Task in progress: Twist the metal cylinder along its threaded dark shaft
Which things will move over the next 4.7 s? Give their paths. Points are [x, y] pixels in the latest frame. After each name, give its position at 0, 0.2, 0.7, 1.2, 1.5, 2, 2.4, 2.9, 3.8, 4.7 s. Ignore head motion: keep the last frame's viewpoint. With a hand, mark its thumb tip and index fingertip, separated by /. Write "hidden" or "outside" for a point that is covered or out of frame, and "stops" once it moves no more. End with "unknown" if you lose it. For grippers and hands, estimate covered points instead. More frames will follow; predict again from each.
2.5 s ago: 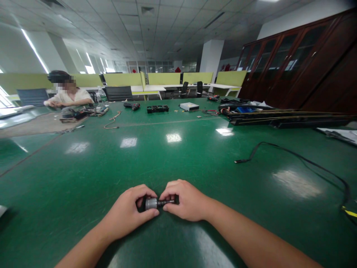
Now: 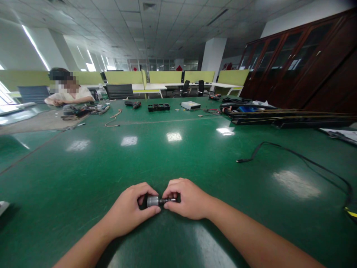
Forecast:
black coil spring: [167, 201] [167, 201] [168, 201] [173, 199] [179, 187] [172, 198] [167, 198] [167, 200] stops
right hand: [167, 207]/[164, 203] [167, 207]/[164, 203] [168, 208]/[165, 204] [174, 205]/[172, 203] [179, 192]/[177, 190] [172, 203]/[167, 201] [164, 204]/[163, 201] [166, 206]/[162, 201] [167, 209]/[164, 202] [171, 206]/[171, 202]

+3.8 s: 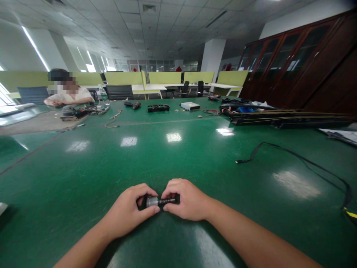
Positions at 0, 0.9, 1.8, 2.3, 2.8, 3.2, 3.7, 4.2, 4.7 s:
black coil spring: [166, 201] [169, 201] [179, 195] [167, 201] [166, 203] [166, 203] [166, 202] stops
right hand: [166, 210]/[163, 203] [170, 207]/[170, 203] [178, 202]/[177, 199] [170, 208]/[164, 202] [166, 212]/[163, 205] [165, 212]/[162, 203] [164, 212]/[162, 205] [167, 209]/[165, 204] [170, 206]/[167, 203]

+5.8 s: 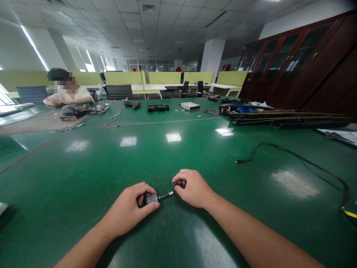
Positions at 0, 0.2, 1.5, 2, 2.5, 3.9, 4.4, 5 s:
black coil spring: [177, 184] [178, 183] [166, 199] stops
right hand: [178, 187]/[173, 186] [179, 187]/[173, 185] [165, 205]/[161, 200] [166, 208]/[163, 201] [166, 207]/[164, 202] stops

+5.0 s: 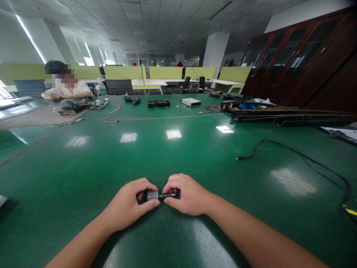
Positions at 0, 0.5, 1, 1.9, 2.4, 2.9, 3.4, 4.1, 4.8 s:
black coil spring: [167, 196] [171, 193] [177, 184] [166, 194] [166, 195] [166, 196] [165, 196] [166, 196] [173, 191]
right hand: [168, 201]/[165, 198] [172, 198]/[170, 196] [177, 187]/[175, 185] [168, 198]/[163, 194] [165, 202]/[160, 196] [165, 205]/[162, 198] [165, 204]/[164, 198] [167, 201]/[166, 198] [173, 196]/[172, 194]

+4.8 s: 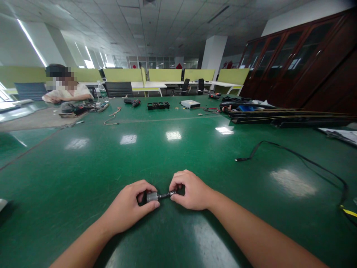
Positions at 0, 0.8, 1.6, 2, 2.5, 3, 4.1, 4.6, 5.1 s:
black coil spring: [173, 193] [177, 190] [166, 195] stops
right hand: [174, 198]/[173, 195] [178, 196]/[176, 195] [167, 201]/[162, 197] [168, 201]/[162, 197] [167, 201]/[161, 196] [165, 204]/[158, 195] [165, 203]/[162, 197] [166, 203]/[162, 198] [168, 202]/[166, 199]

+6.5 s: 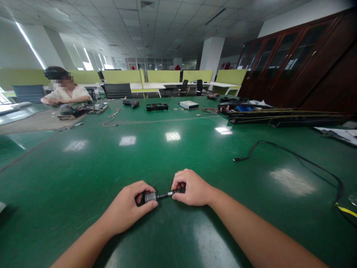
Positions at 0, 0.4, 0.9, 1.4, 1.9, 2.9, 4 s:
black coil spring: [177, 191] [167, 196] stops
right hand: [175, 197]/[175, 195] [169, 202]/[164, 196] [165, 206]/[161, 199] [163, 208]/[158, 198] [163, 206]/[161, 200] [163, 205]/[163, 200] [162, 205]/[165, 200]

